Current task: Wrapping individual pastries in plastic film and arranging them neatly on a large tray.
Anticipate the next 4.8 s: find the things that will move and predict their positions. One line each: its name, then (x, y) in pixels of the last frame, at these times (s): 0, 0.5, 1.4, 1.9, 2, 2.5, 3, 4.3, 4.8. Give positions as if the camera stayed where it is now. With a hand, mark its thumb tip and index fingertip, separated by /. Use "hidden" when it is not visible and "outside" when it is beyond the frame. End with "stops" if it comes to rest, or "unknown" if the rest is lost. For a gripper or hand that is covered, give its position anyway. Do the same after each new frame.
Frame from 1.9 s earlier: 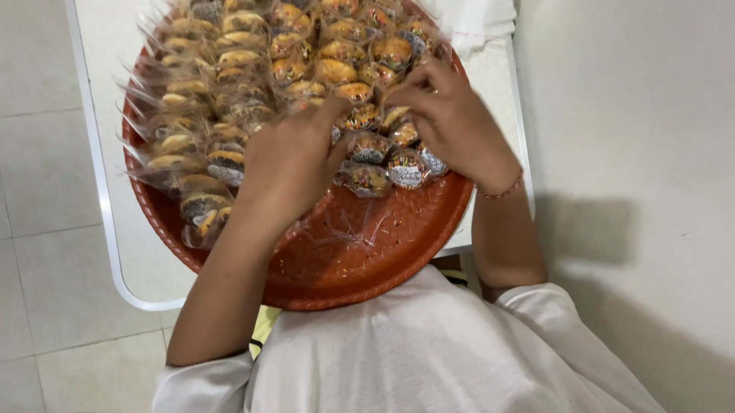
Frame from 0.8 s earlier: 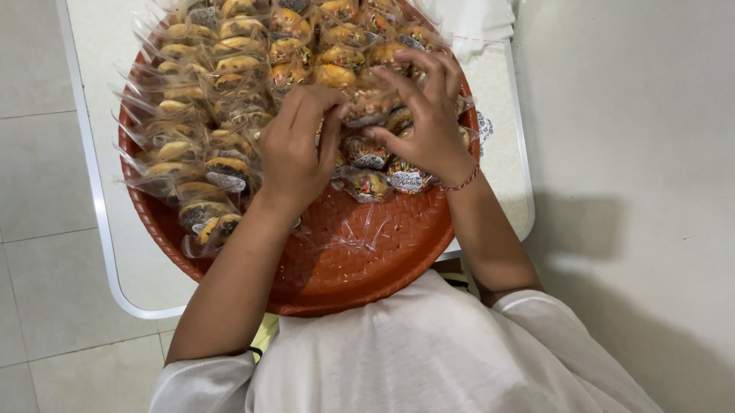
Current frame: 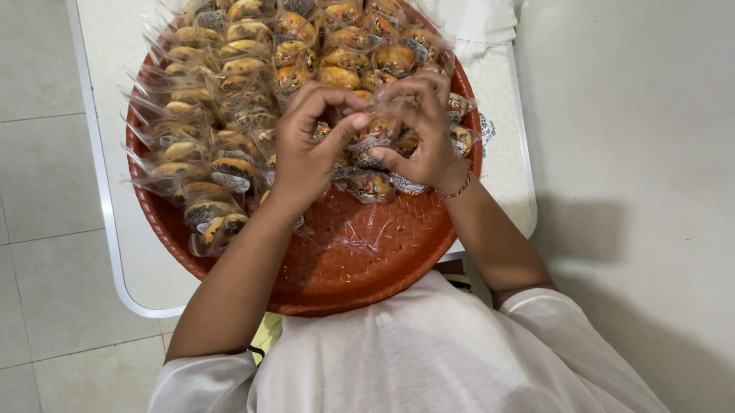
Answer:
wrapped sprinkle pastry: (374, 130) (359, 152) (361, 147) (320, 120) (310, 113) (309, 106) (312, 111) (356, 119) (357, 117)
thin clear plastic strip: hidden hidden hidden (389, 58) (383, 54) (375, 198) hidden hidden hidden
left hand: (364, 114)/(360, 105) (335, 104)/(337, 108) (357, 114)/(342, 116) (291, 77)/(287, 96) (270, 74)/(271, 86) (262, 74)/(263, 86) (267, 77)/(270, 89) (331, 100)/(325, 101) (328, 91)/(324, 97)
right hand: (370, 148)/(374, 108) (407, 71)/(405, 63) (362, 109)/(364, 107) (431, 31)/(431, 38) (429, 34)/(429, 39) (376, 171)/(374, 174) (392, 162)/(361, 147) (382, 87)/(383, 88) (392, 83)/(396, 84)

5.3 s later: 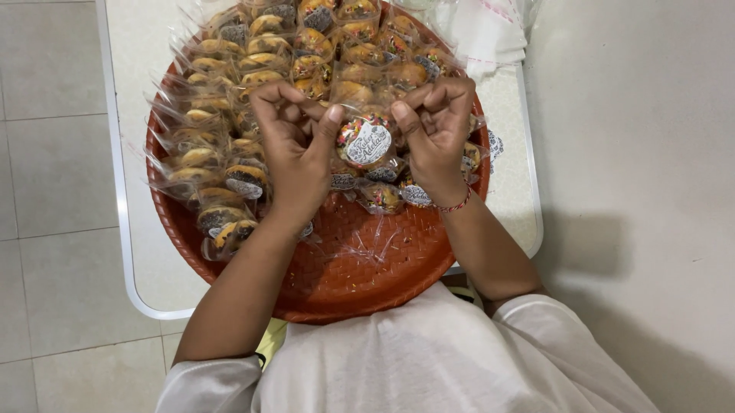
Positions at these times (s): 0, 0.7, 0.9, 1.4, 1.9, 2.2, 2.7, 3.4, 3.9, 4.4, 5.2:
wrapped sprinkle pastry: (364, 139) (373, 128) (367, 124) (369, 124) (366, 106) (365, 102) (365, 103) (378, 115) (386, 119) (391, 118) (375, 127)
left hand: (329, 106)/(297, 98) (363, 124)/(355, 93) (356, 120)/(348, 96) (355, 124)/(355, 98) (353, 119)/(345, 74) (355, 120)/(339, 80) (355, 114)/(346, 94) (366, 129)/(353, 123) (374, 137)/(363, 121) (377, 186)/(390, 160) (375, 181)/(370, 170)
right hand: (402, 101)/(430, 102) (415, 104)/(396, 104) (384, 124)/(376, 103) (379, 124)/(379, 98) (375, 120)/(383, 77) (363, 126)/(388, 68) (365, 122)/(382, 83) (373, 135)/(390, 101) (375, 145)/(380, 98) (394, 128)/(411, 101) (385, 136)/(380, 115)

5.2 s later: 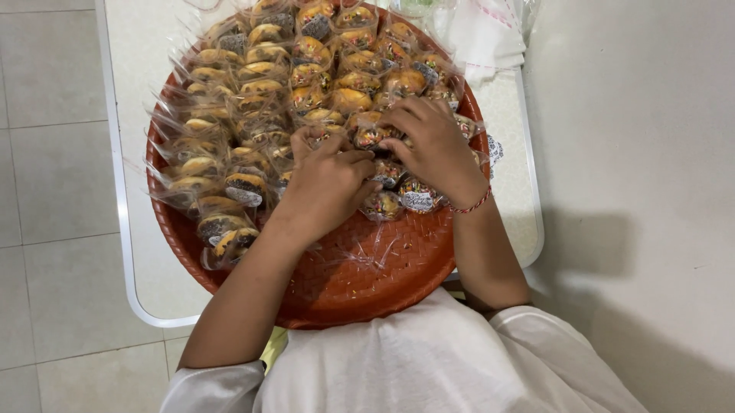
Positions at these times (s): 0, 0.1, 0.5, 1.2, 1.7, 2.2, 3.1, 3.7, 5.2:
wrapped sprinkle pastry: (381, 205) (381, 205) (381, 205) (381, 205) (381, 205) (381, 205) (381, 205) (375, 232) (371, 198)
left hand: (374, 189)/(369, 177) (375, 177)/(369, 174) (370, 139)/(363, 138) (304, 106)/(285, 65) (315, 122)/(298, 90) (307, 116)/(306, 89) (321, 120)/(331, 105) (323, 123)/(336, 118) (337, 135)/(347, 129)
right hand: (384, 143)/(378, 122) (381, 146)/(381, 132) (381, 147)/(386, 146) (410, 99)/(406, 93) (411, 111)/(404, 111) (406, 113)/(400, 115) (395, 160)/(387, 161) (377, 245)/(376, 225) (370, 216)/(381, 204)

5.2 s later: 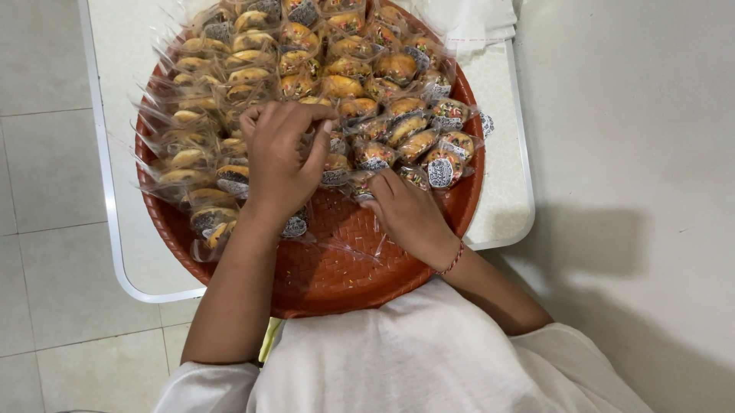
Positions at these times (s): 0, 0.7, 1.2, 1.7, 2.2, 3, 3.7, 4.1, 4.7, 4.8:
wrapped sprinkle pastry: (334, 170) (334, 170) (333, 168) (350, 143) (352, 140) (335, 150) (341, 159) (342, 161) (341, 160) (329, 144)
thin clear plastic strip: hidden hidden hidden hidden hidden hidden hidden hidden (345, 115) (367, 89)
left hand: (326, 122)/(336, 116) (317, 119)/(328, 111) (336, 164)/(329, 151) (343, 137)/(341, 135) (298, 110)/(288, 88) (305, 113)/(320, 123) (331, 121)/(333, 127) (337, 123)/(331, 127) (331, 125)/(329, 130) (304, 114)/(304, 118)
right hand: (365, 206)/(376, 193) (348, 253)/(345, 232) (369, 184)/(364, 183) (349, 174)/(354, 94) (355, 157)/(371, 117) (378, 167)/(366, 140) (340, 108)/(342, 111) (338, 131)/(336, 122) (353, 104)/(352, 101) (390, 67)/(391, 70)

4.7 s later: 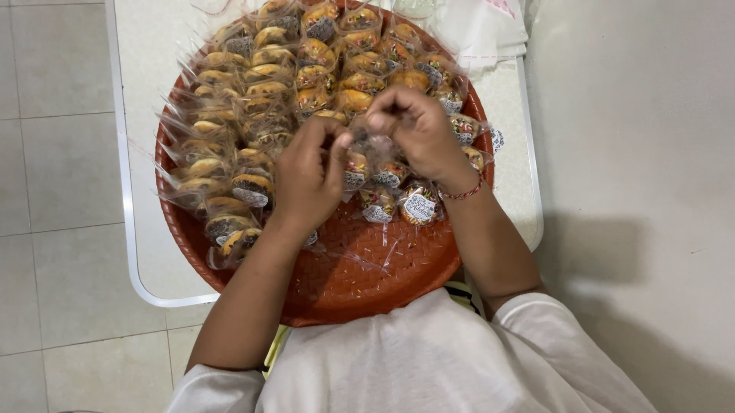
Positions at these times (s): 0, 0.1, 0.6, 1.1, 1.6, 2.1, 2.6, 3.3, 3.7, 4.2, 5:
wrapped sprinkle pastry: (354, 170) (343, 155) (324, 133) (326, 134) (342, 143) (352, 153) (372, 146) (370, 147) (374, 157) (374, 142) (367, 126)
thin clear plastic strip: (359, 127) (382, 102) (391, 153) (391, 254) stops
left hand: (345, 137)/(343, 141) (319, 125)/(319, 129) (275, 111)/(279, 118) (278, 112)/(284, 119) (301, 116)/(302, 122) (316, 121)/(315, 126) (358, 138)/(344, 132) (341, 126)/(337, 132) (336, 132)/(336, 137) (354, 142)/(354, 113) (355, 136)/(348, 111)
right hand: (367, 116)/(366, 113) (404, 81)/(405, 83) (416, 127)/(418, 124) (400, 210)/(397, 204) (419, 148)/(409, 150) (374, 145)/(374, 123) (393, 126)/(403, 124) (397, 117)/(407, 119) (404, 128)/(393, 138) (411, 123)/(394, 105) (370, 137)/(383, 112)

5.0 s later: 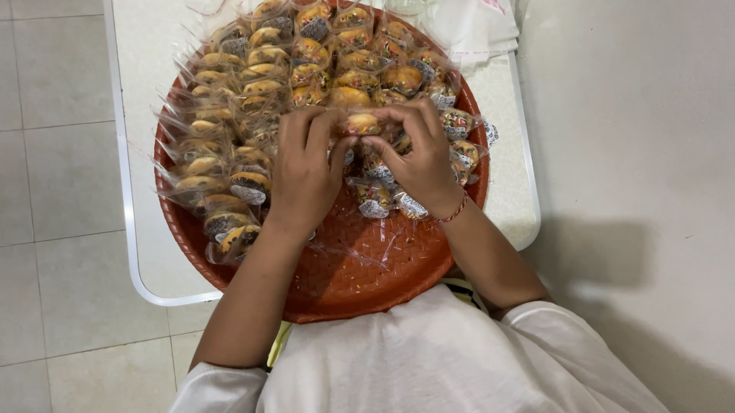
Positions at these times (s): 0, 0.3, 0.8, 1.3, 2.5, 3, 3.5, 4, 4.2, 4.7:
wrapped sprinkle pastry: (374, 202) (374, 202) (374, 202) (374, 202) (379, 211) (385, 217) (378, 209) (370, 199) (370, 199) hidden
wrapped sprinkle pastry: (363, 125) (371, 146) (361, 159) (340, 181) hidden (340, 177) (340, 177) (340, 177) (340, 177) hidden
left hand: (351, 134)/(343, 110) (366, 151)/(349, 143) (339, 143)/(331, 116) (325, 160)/(326, 153) (375, 221)/(382, 195) (380, 214)/(385, 197) (365, 195)/(373, 187) (358, 264)/(391, 245) (351, 260)/(390, 233) (336, 198)/(355, 206)
right hand: (366, 135)/(378, 110) (373, 155)/(384, 137) (370, 168)/(370, 141) (352, 183)/(348, 171) (434, 146)/(433, 136) (418, 227)/(427, 190) (419, 206)/(425, 192) (426, 180)/(428, 176) (439, 166)/(433, 165) (368, 211)/(362, 182)

